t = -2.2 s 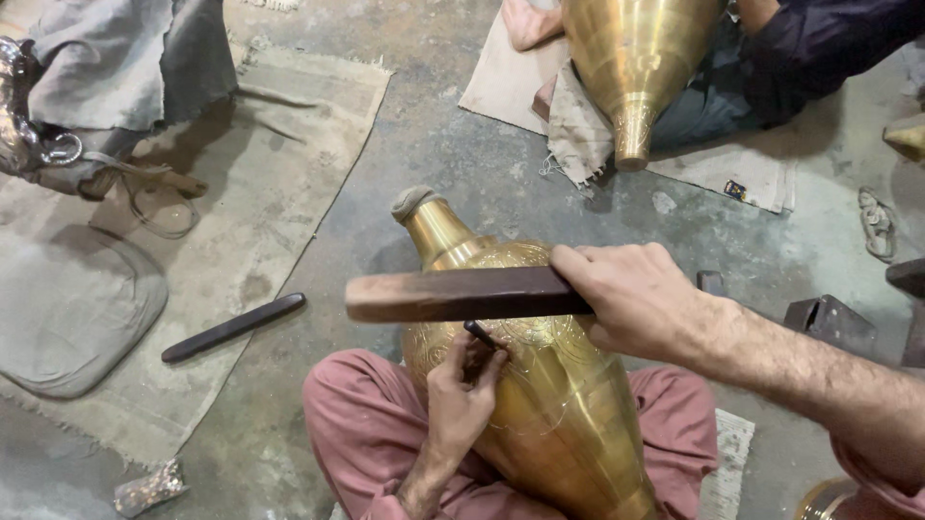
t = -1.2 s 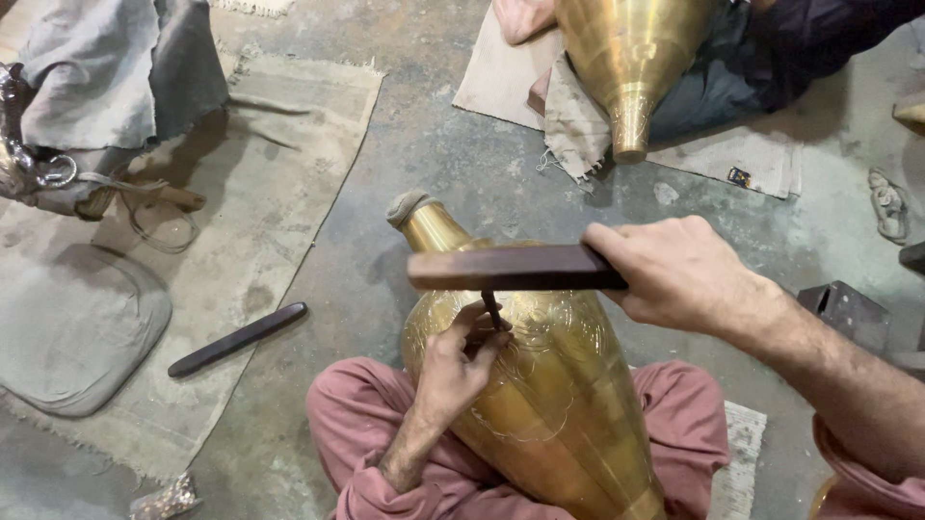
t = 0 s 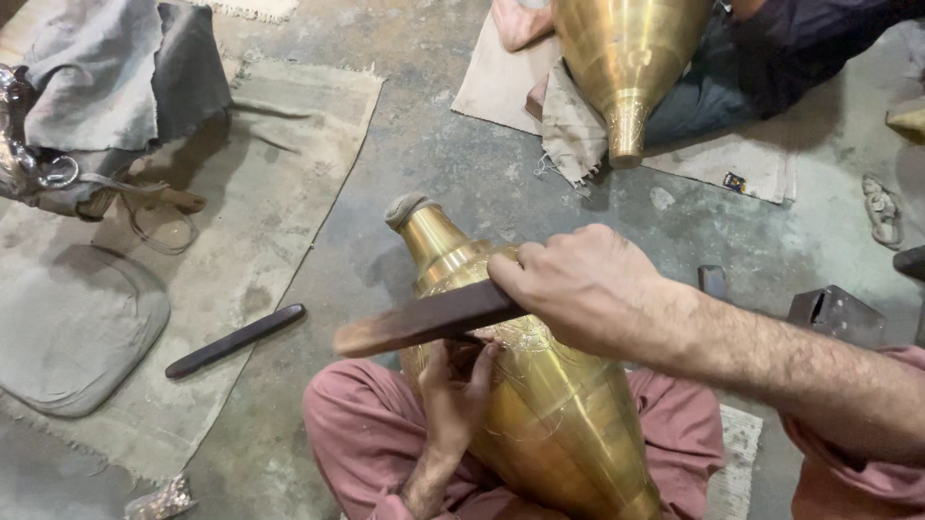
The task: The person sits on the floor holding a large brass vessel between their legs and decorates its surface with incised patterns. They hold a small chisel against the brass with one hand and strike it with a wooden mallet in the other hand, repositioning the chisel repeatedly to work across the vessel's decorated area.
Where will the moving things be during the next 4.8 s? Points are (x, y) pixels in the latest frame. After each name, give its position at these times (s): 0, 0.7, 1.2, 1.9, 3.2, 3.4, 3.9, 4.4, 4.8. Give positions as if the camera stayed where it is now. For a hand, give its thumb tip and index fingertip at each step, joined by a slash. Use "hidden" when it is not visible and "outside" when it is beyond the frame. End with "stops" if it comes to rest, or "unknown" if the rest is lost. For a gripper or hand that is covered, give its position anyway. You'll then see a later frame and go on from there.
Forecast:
wooden mallet bar: (477, 305) (526, 259) (563, 291) (612, 290) (578, 304) (581, 303) (632, 272) (604, 290) (596, 241)
small dark metal chisel: (471, 339) (493, 313) (513, 319) (521, 322) (513, 334) (498, 332) (484, 328) (511, 315) (514, 318)
left hand: (489, 349)/(475, 330) (497, 343)/(493, 318) (500, 344)/(507, 305) (511, 348)/(523, 315) (510, 359)/(513, 329) (499, 351)/(499, 336) (498, 350)/(492, 326) (514, 340)/(506, 302) (509, 346)/(507, 308)
right hand: (538, 289)/(523, 273) (571, 277)/(572, 250) (603, 310)/(601, 281) (606, 323)/(627, 307) (621, 317)/(613, 286) (628, 321)/(616, 286) (610, 310)/(629, 279) (609, 307)/(624, 283) (571, 283)/(582, 243)

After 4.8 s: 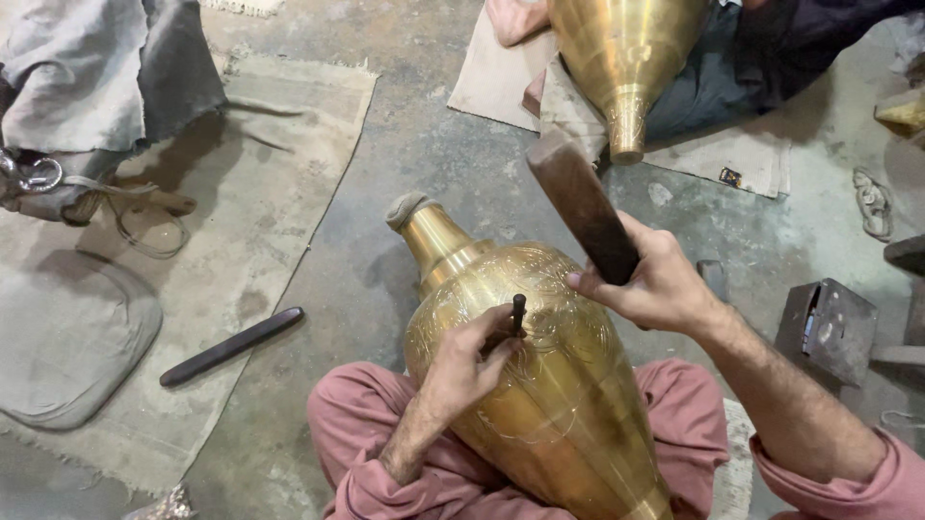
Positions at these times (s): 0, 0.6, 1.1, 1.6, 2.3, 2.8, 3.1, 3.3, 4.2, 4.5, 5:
wooden mallet bar: (601, 238) (601, 255) (635, 255) (621, 297) (641, 249) (606, 242) (613, 273) (621, 300) (507, 283) (554, 270) (602, 286)
small dark metal chisel: (517, 316) (515, 315) (519, 313) (512, 307) (508, 313) (497, 317) (444, 322) (451, 350) (473, 343) (486, 328) (499, 333)
left hand: (513, 345)/(510, 307) (509, 344)/(512, 305) (512, 342)/(516, 305) (511, 339)/(509, 300) (506, 342)/(503, 304) (504, 342)/(493, 310) (471, 341)/(459, 322) (477, 361)/(462, 346) (489, 353)/(479, 341) (491, 352)/(489, 330) (491, 356)/(496, 321)
right hand: (577, 282)/(587, 241) (585, 284)/(602, 257) (609, 289)/(621, 260) (626, 309)/(634, 289) (620, 281)/(632, 253) (599, 275)/(612, 244) (625, 289)/(629, 266) (634, 308)/(614, 284) (523, 280)/(508, 267) (580, 287)/(566, 257) (618, 293)/(595, 267)

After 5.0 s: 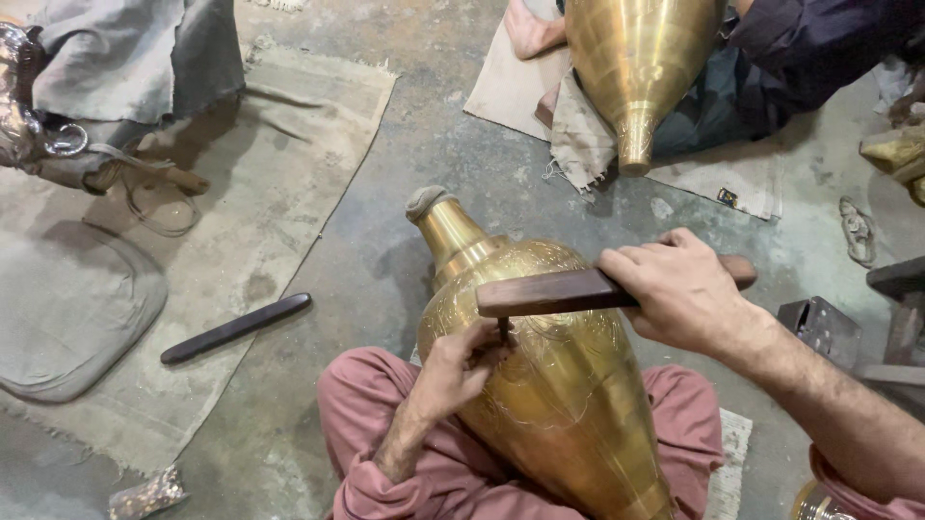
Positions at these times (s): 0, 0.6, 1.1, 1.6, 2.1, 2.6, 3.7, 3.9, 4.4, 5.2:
wooden mallet bar: (610, 287) (532, 281) (505, 290) (460, 329) (489, 306) (477, 330) (504, 318) (502, 320) (519, 315) (584, 271)
small dark metal chisel: (504, 331) (479, 337) (469, 358) (463, 367) (468, 362) (470, 366) (474, 371) (477, 372) (478, 371) (458, 350)
left hand: (494, 353)/(502, 319) (496, 357)/(484, 333) (494, 360)/(481, 351) (494, 361)/(477, 353) (494, 363)/(478, 353) (497, 366)/(481, 360) (497, 369)/(487, 360) (499, 369)/(490, 359) (500, 369)/(490, 361) (480, 358)/(470, 336)
right hand: (625, 295)/(605, 269) (548, 279)/(533, 264) (501, 299)/(493, 269) (463, 330)/(456, 310) (473, 328)/(495, 299) (481, 330)/(480, 310) (497, 331)/(503, 309) (498, 340)/(509, 314) (516, 323)/(517, 300) (584, 275)/(579, 259)

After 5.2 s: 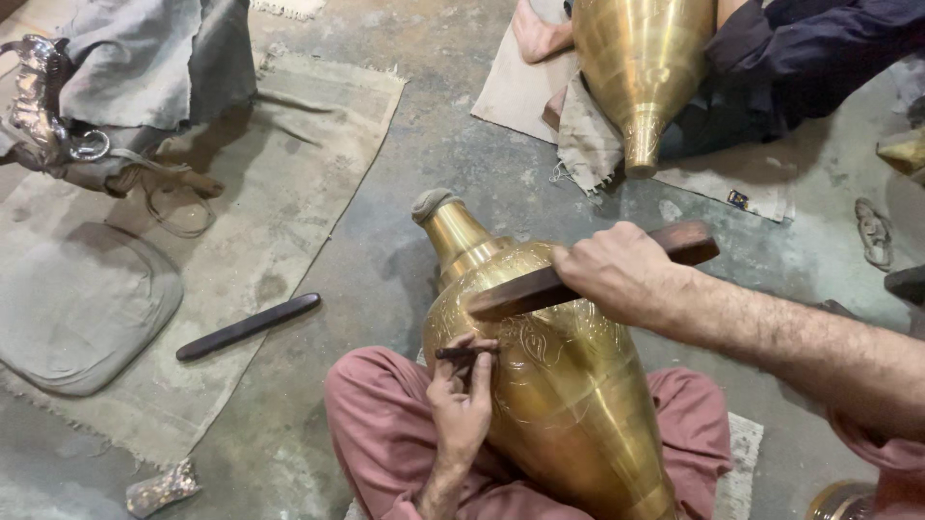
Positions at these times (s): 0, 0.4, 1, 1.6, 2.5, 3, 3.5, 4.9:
wooden mallet bar: (590, 273) (581, 261) (467, 323) (502, 347) (491, 313) (504, 277) (545, 266) (529, 275)
small dark metal chisel: (464, 351) (466, 341) (468, 367) (466, 365) (463, 363) (467, 340) (473, 334) (483, 331)
left hand: (486, 358)/(475, 337) (487, 349)/(473, 330) (489, 361)/(472, 350) (481, 372)/(450, 363) (490, 350)/(470, 339) (487, 349)/(477, 337) (489, 343)/(482, 333) (495, 345)/(486, 327)
right hand: (589, 277)/(584, 261) (582, 264)/(568, 246) (475, 318)/(473, 297) (483, 356)/(474, 323) (472, 340)/(489, 295) (519, 274)/(511, 260) (542, 262)/(542, 249) (543, 272)/(535, 263)

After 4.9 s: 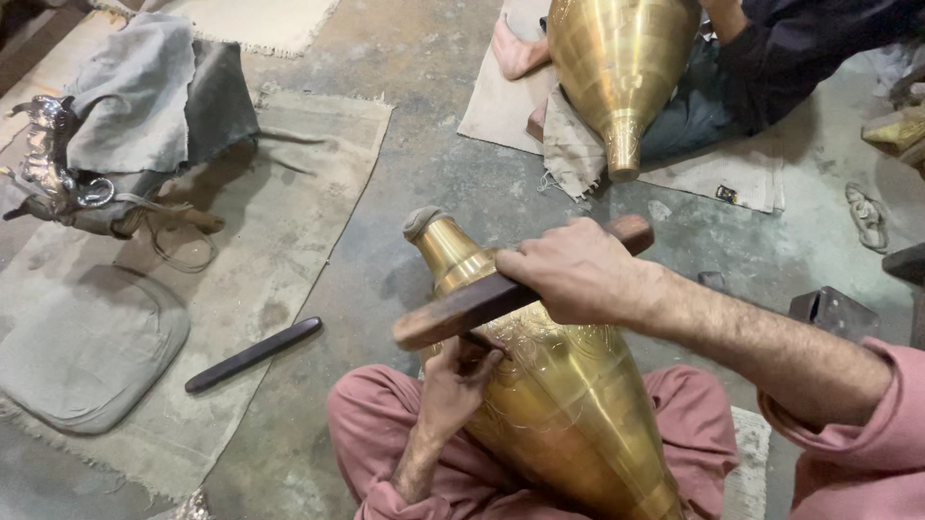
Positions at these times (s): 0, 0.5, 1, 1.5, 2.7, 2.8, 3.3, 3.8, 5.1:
wooden mallet bar: (520, 283) (515, 281) (524, 282) (549, 279) (495, 296) (454, 302) (498, 287) (487, 306) (518, 285)
small dark metal chisel: (483, 342) (487, 339) (491, 342) (449, 344) (469, 353) (467, 350) (464, 351) (470, 359) (404, 375)
left hand: (495, 355)/(485, 338) (497, 356)/(489, 340) (497, 359)/(493, 334) (473, 356)/(463, 336) (482, 361)/(467, 346) (483, 358)/(468, 340) (480, 359)/(465, 341) (479, 362)/(471, 345) (424, 370)/(404, 360)
right hand: (534, 279)/(525, 271) (541, 283)/(523, 265) (542, 289)/(530, 274) (561, 292)/(559, 264) (503, 288)/(506, 279) (485, 287)/(470, 277) (520, 286)/(518, 272) (500, 292)/(485, 271) (556, 275)/(541, 262)

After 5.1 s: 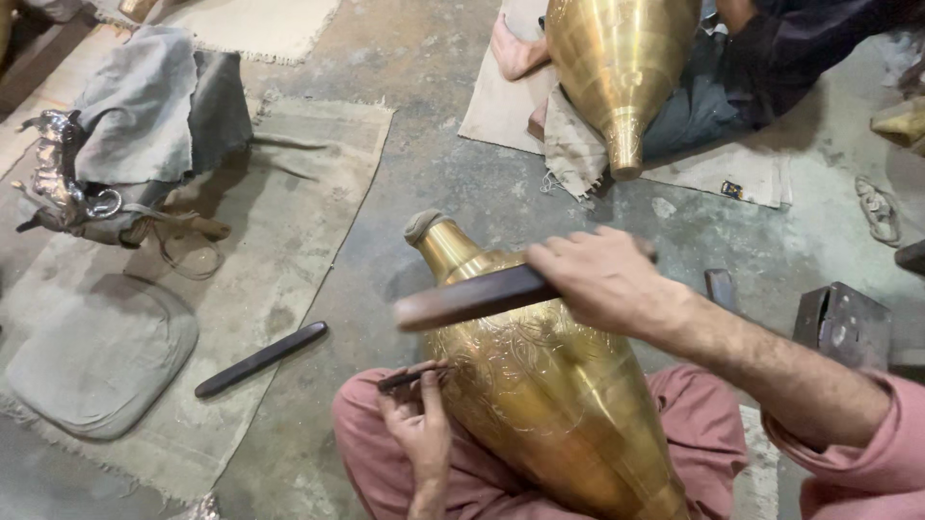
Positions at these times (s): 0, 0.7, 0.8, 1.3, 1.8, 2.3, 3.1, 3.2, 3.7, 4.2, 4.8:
wooden mallet bar: (520, 286) (688, 399) (689, 399) (632, 388) (639, 403) (663, 403) (658, 397) (656, 395) (640, 377) (641, 366) (673, 319)
small dark metal chisel: (409, 377) (456, 351) (494, 343) (509, 328) (564, 352) (570, 367) (567, 362) (568, 360) (561, 354) (557, 348) (553, 335)
left hand: (429, 372)/(409, 362) (473, 370)/(460, 342) (502, 369)/(493, 335) (516, 359)/(513, 327) (538, 366)/(574, 344) (541, 379)/(579, 364) (539, 374)/(577, 353) (540, 374)/(577, 351) (541, 370)/(576, 344) (538, 366)/(567, 341) (534, 357)/(555, 323)
right hand: (559, 275)/(542, 263) (647, 403)/(660, 406) (643, 391)/(651, 380) (633, 408)/(634, 363) (639, 423)/(648, 385) (628, 397)/(642, 378) (629, 389)/(637, 377) (627, 387)/(633, 379) (632, 380)/(643, 362) (628, 378)/(645, 356) (639, 341)/(647, 323)

